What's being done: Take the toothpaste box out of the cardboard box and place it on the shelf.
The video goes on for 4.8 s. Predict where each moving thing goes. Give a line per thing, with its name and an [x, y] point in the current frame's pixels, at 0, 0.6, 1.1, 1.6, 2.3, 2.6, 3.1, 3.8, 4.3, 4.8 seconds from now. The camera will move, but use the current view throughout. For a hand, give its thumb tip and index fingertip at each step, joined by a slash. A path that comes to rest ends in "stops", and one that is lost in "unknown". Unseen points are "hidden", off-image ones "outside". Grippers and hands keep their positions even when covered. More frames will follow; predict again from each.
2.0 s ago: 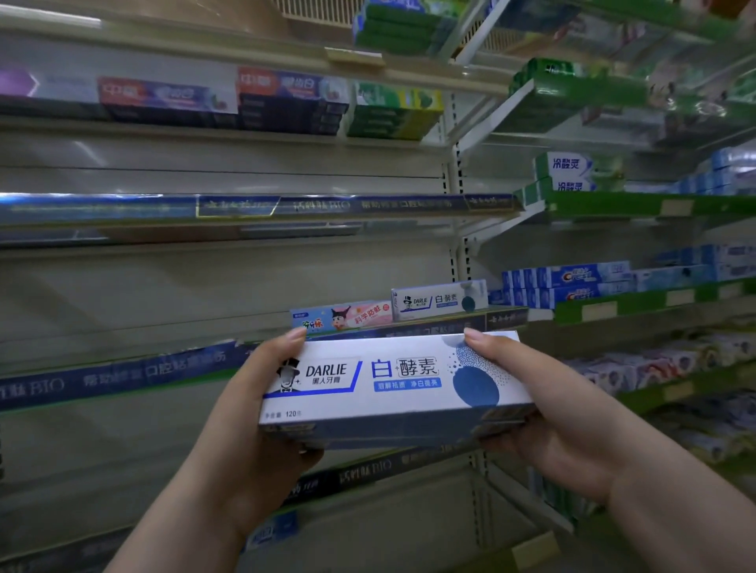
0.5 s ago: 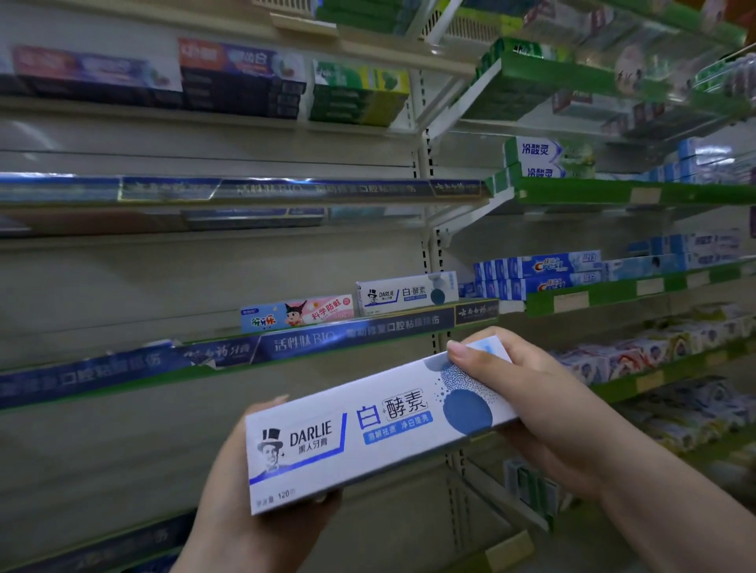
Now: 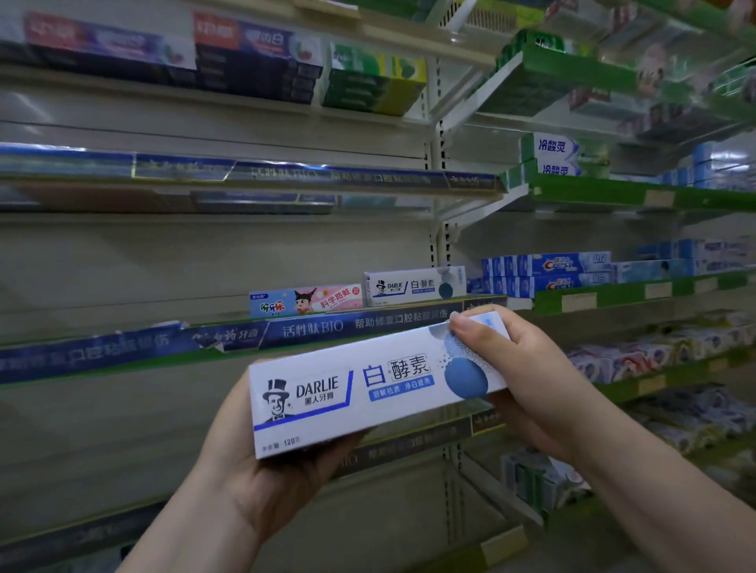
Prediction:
white and blue Darlie toothpaste box: [380, 384] [408, 19] outside hidden hidden hidden hidden outside [534, 123] [527, 178]
right hand: [456, 325]/[445, 330] [480, 99]/[477, 128] outside unknown

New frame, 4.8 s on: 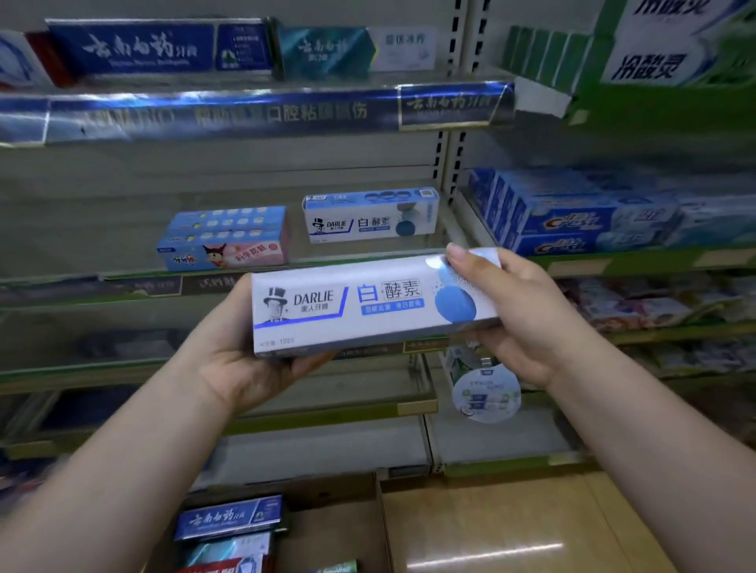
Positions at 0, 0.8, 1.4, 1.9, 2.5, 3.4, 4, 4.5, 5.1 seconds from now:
white and blue Darlie toothpaste box: [377, 300] [391, 207] [376, 227] [366, 221] [361, 191] stops
white and blue Darlie toothpaste box: hidden [328, 316] [345, 309] [348, 293] [363, 293] [372, 220] [368, 232] [372, 232] [365, 199]
white and blue Darlie toothpaste box: hidden hidden [336, 277] [344, 269] [355, 260] [334, 283] [325, 286] [330, 293] [340, 264]
left hand: [294, 262]/[332, 271] [262, 287]/[289, 293] [278, 280]/[301, 290] [279, 264]/[307, 276] [294, 261]/[319, 270] [260, 235]/[287, 234] [257, 255]/[277, 258] [263, 264]/[282, 265] [268, 230]/[289, 241]
right hand: [446, 249]/[442, 260] [422, 182]/[443, 169] [410, 230]/[428, 198] [397, 219]/[394, 188] [398, 214]/[407, 227] [422, 216]/[420, 191] [410, 229]/[413, 201] [413, 231]/[419, 204] [408, 194]/[429, 203]

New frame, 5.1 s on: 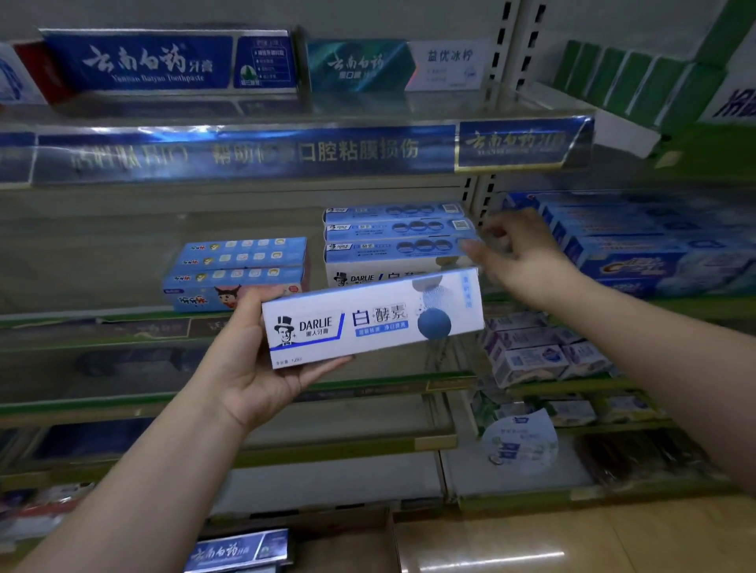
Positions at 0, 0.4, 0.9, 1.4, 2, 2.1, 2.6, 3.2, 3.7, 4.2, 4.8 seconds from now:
white and blue Darlie toothpaste box: [373, 317] [415, 284] [413, 280] [407, 275] [404, 275] [404, 275] [404, 275] [404, 275] hidden hidden hidden
left hand: [293, 280]/[317, 293] [321, 239]/[354, 255] [364, 292]/[332, 275] [348, 284]/[331, 281] [302, 219]/[301, 225] [295, 183]/[303, 209] [306, 173]/[326, 230] [311, 354]/[306, 330] outside outside outside
right hand: [452, 237]/[470, 240] [469, 283]/[473, 259] [456, 294]/[473, 251] [447, 287]/[476, 254] [459, 205]/[487, 216] [498, 177]/[480, 200] [495, 169]/[463, 218] [414, 335]/[463, 330] outside/[327, 568] outside outside

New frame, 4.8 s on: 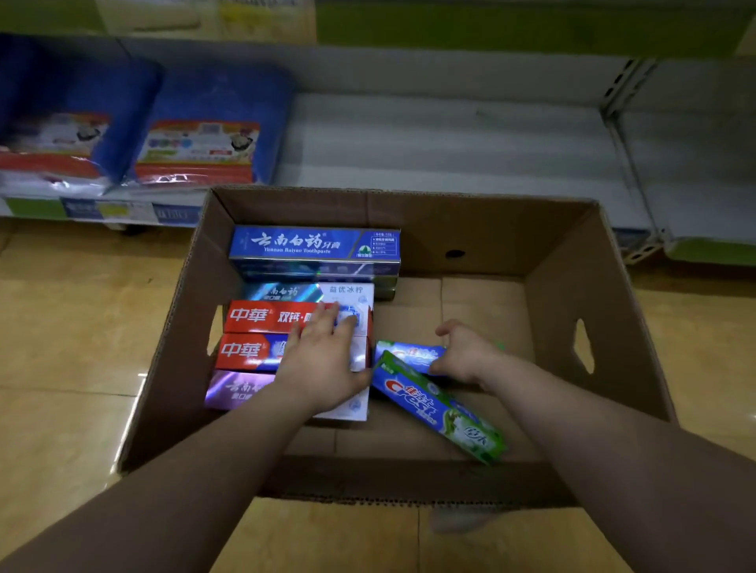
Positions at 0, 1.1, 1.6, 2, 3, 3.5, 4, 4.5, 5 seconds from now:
blue and green Crest toothpaste box: [437, 408] [454, 379] [457, 370] [455, 354] [451, 348] [454, 338] [458, 283] [503, 132] outside
blue and green Crest toothpaste box: [413, 357] [456, 352] [458, 350] [461, 373] hidden hidden [460, 307] [478, 207] outside
left hand: [375, 366]/[356, 308] [411, 369]/[424, 341] [414, 366]/[420, 340] [415, 369]/[420, 322] [416, 363]/[423, 316] [428, 365]/[422, 314] [346, 248]/[377, 265] [400, 120]/[399, 128] outside
right hand: [427, 367]/[438, 329] [519, 359]/[500, 333] [510, 368]/[498, 336] [531, 367]/[498, 340] [477, 324]/[481, 323] [479, 321]/[488, 311] [522, 267]/[526, 261] [616, 104]/[582, 110] outside

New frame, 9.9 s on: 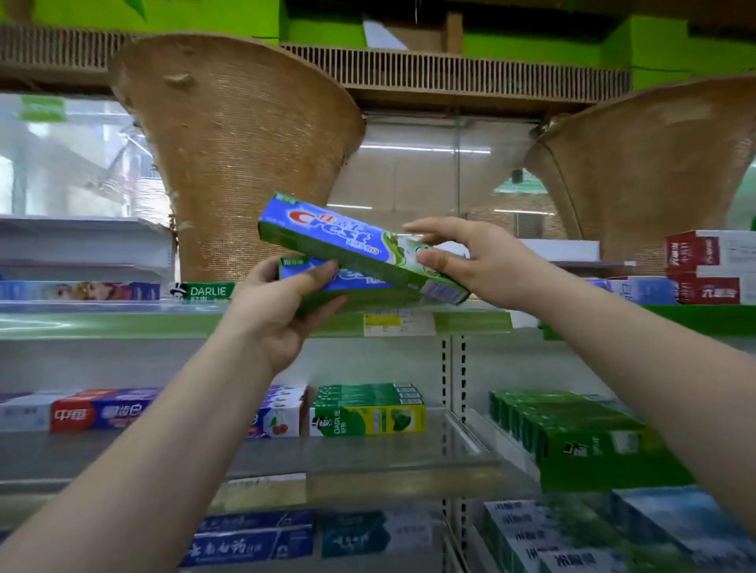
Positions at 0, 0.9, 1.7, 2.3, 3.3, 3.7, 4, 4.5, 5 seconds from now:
blue and green Crest toothpaste box: [364, 247] [415, 251] [397, 292] [402, 292] [402, 292] [402, 292] [402, 292] hidden hidden
blue and green Crest toothpaste box: [354, 280] [302, 245] [289, 231] [355, 241] [397, 251] [398, 252] [404, 246] [415, 284] [394, 293]
blue and green Crest toothpaste box: [360, 301] [307, 264] [297, 249] [359, 260] [396, 271] [393, 275] [373, 270] [295, 211] [369, 242]
left hand: [334, 266]/[315, 256] [282, 228]/[254, 222] [265, 213]/[236, 211] [331, 228]/[309, 227] [355, 217]/[344, 231] [339, 217]/[336, 233] [313, 208]/[320, 229] [238, 198]/[244, 178] [310, 216]/[319, 205]
right hand: [416, 248]/[400, 227] [436, 283]/[438, 258] [413, 301]/[415, 282] [443, 232]/[453, 246] [443, 262]/[440, 247] [449, 260]/[445, 253] [458, 252]/[454, 245] [462, 284]/[467, 269] [429, 291]/[451, 281]

